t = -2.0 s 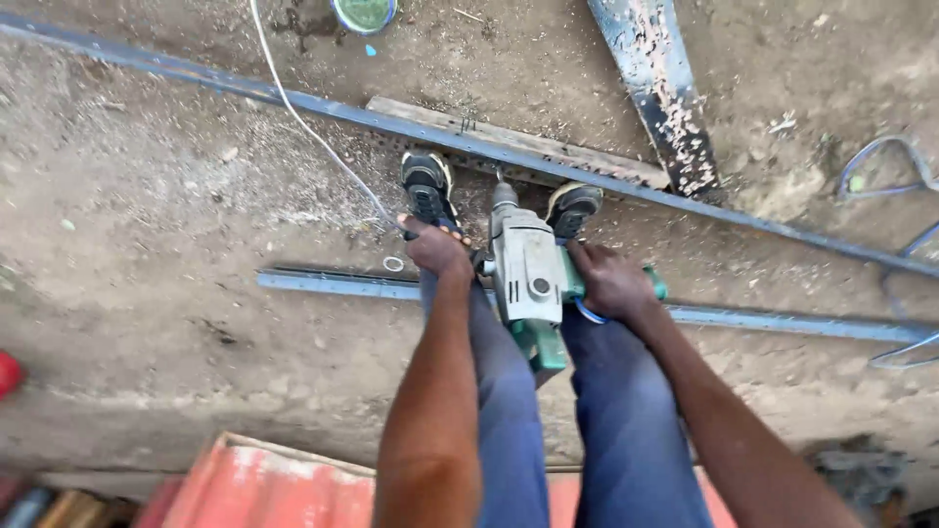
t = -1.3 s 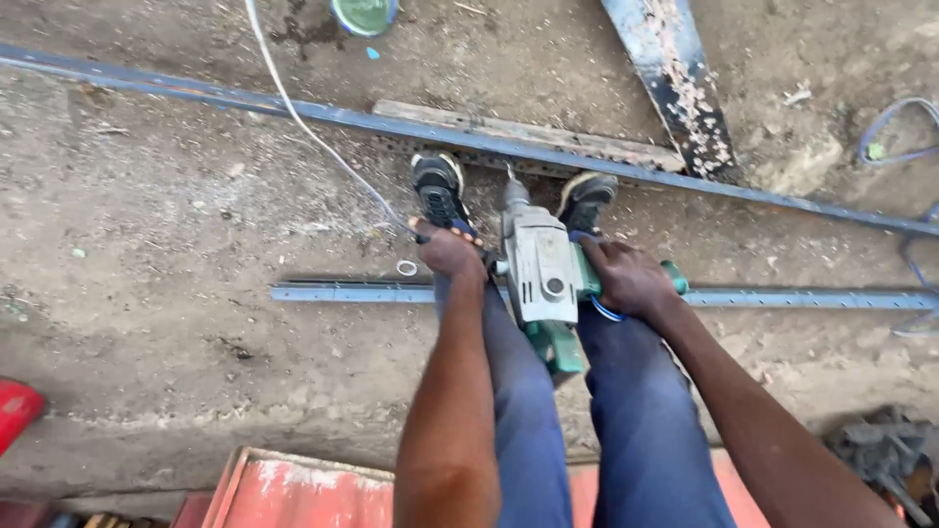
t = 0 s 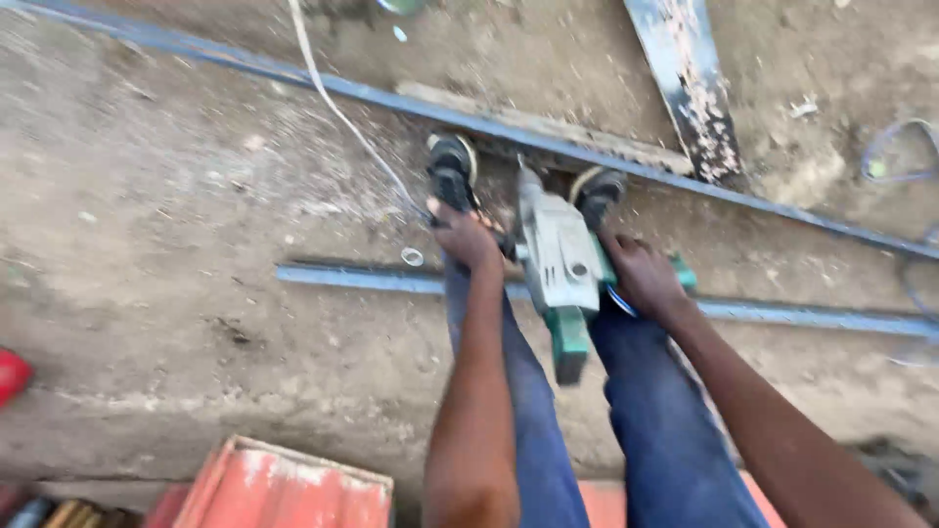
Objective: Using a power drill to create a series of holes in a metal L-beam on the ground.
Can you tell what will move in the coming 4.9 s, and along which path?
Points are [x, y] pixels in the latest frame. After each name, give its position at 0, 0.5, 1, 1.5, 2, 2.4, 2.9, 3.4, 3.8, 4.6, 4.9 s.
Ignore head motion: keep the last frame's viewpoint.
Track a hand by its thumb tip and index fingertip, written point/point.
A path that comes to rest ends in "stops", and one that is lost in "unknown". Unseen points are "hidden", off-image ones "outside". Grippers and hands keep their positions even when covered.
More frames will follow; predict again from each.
grey and green corded power drill: [560, 260] [600, 310] [543, 208] [463, 100] [457, 94] [456, 89] [501, 206] [586, 343] [625, 312] [644, 285] [646, 286]
left hand: [435, 203]/[458, 214] [475, 248]/[493, 254] [393, 154]/[412, 169] [307, 32]/[322, 57] [327, 25]/[335, 40] [319, 15]/[335, 25] [350, 135]/[370, 157] [485, 272]/[492, 282] [545, 226]/[549, 239] [567, 215]/[563, 223] [570, 209]/[572, 222]
right hand: [614, 278]/[600, 231] [651, 336]/[633, 283] [612, 223]/[595, 167] [533, 124]/[509, 64] [522, 123]/[504, 68] [523, 116]/[505, 65] [560, 213]/[545, 153] [650, 358]/[625, 307] [660, 340]/[660, 290] [684, 310]/[679, 262] [685, 315]/[679, 267]

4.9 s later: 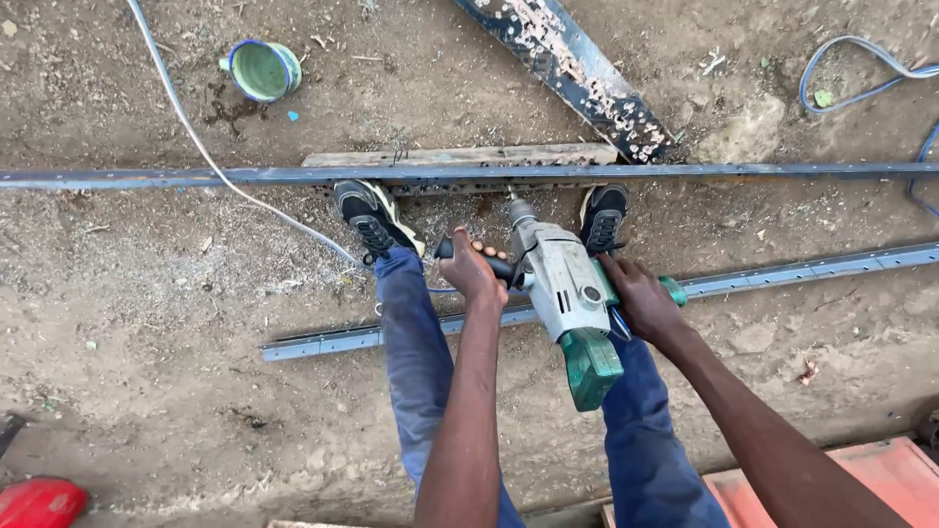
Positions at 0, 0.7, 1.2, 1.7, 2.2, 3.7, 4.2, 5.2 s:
grey and green corded power drill: [566, 287] [554, 286] [534, 271] [540, 242] [538, 290] [561, 271] [550, 272] [551, 284]
left hand: [461, 231]/[468, 243] [450, 226]/[462, 237] [427, 240]/[442, 249] [428, 210]/[437, 212] [433, 239]/[445, 252] [443, 236]/[452, 243] [442, 235]/[449, 239] [440, 248]/[447, 244]
right hand: [623, 307]/[603, 258] [609, 304]/[593, 260] [604, 273]/[590, 248] [598, 270]/[582, 243] [599, 306]/[582, 266] [619, 277]/[597, 243] stops

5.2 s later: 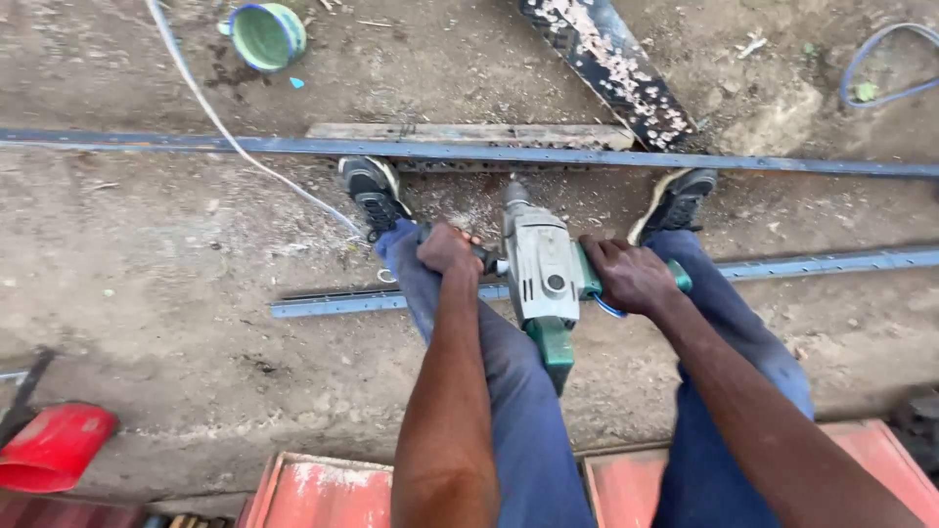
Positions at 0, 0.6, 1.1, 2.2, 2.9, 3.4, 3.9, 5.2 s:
grey and green corded power drill: [543, 273] [554, 265] [543, 263] [535, 258] [569, 284] [570, 276] [578, 273] [576, 260]
left hand: [438, 226]/[445, 223] [436, 229]/[445, 223] [443, 236]/[454, 229] [438, 213]/[448, 216] [472, 224]/[470, 231] [476, 216]/[475, 220] [467, 240]/[490, 245] [465, 224]/[472, 231]
right hand: [606, 275]/[588, 237] [614, 274]/[590, 234] [601, 271]/[588, 231] [607, 264]/[590, 230] [617, 307]/[607, 268] [614, 299]/[605, 251] [643, 261]/[632, 244] [632, 267]/[617, 226]

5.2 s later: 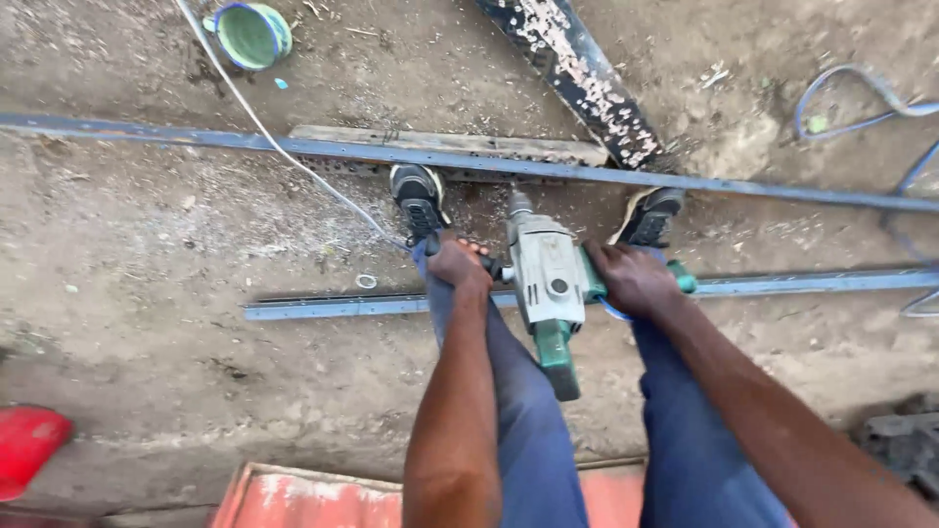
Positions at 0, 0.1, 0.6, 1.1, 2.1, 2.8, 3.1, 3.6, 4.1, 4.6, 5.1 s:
right hand: [599, 284]/[586, 244] [601, 284]/[585, 245] [601, 287]/[588, 245] [601, 288]/[579, 246] [581, 299]/[569, 253] [604, 287]/[580, 248] [594, 292]/[569, 244] [594, 291]/[571, 245] [594, 283]/[570, 237] [599, 286]/[573, 242] [594, 289]/[574, 244]

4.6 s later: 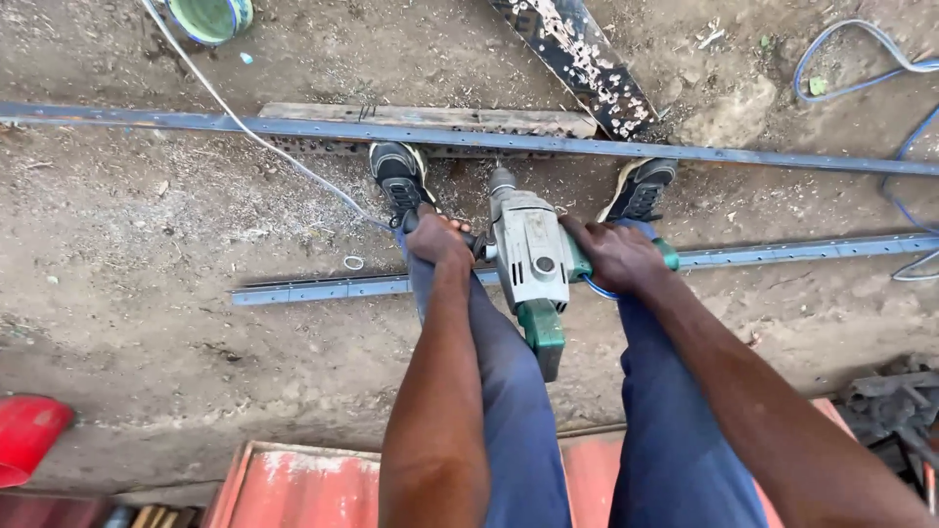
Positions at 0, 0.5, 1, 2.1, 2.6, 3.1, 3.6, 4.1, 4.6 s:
left hand: [439, 215]/[440, 224] [446, 213]/[442, 222] [455, 214]/[448, 222] [438, 243]/[438, 248] [440, 246]/[449, 243] [417, 248]/[411, 245] [459, 242]/[439, 233] [454, 225]/[462, 224] [458, 224]/[467, 222]
right hand: [594, 264]/[568, 220] [589, 268]/[569, 221] [589, 266]/[569, 216] [596, 269]/[575, 217] [588, 269]/[570, 224] [410, 245]/[425, 242] [413, 241]/[422, 242] [583, 261]/[562, 213] [586, 260]/[564, 213]

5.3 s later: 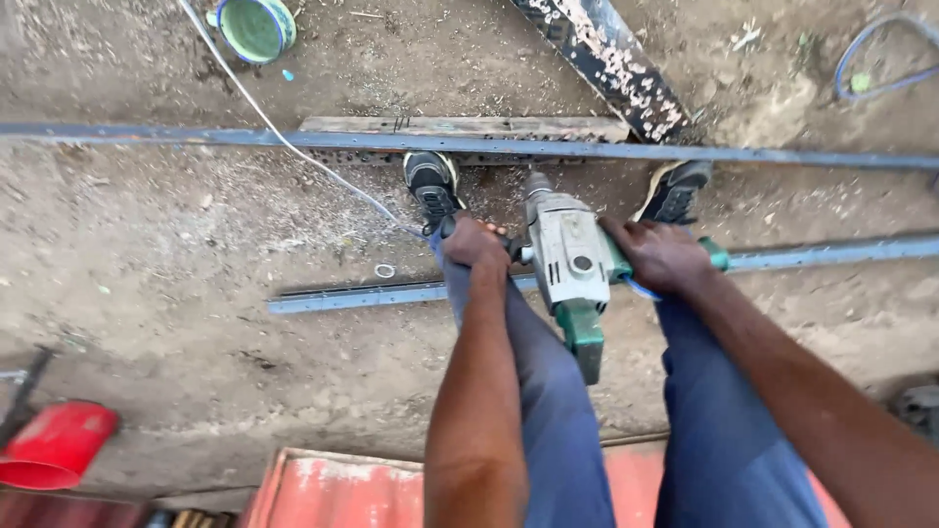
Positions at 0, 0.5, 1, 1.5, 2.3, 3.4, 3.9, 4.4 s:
left hand: [487, 234]/[495, 232] [487, 231]/[495, 230] [489, 234]/[496, 233] [492, 228]/[498, 228] [482, 225]/[488, 226] [500, 247]/[480, 243] [494, 248]/[477, 246] [490, 248]/[475, 249]

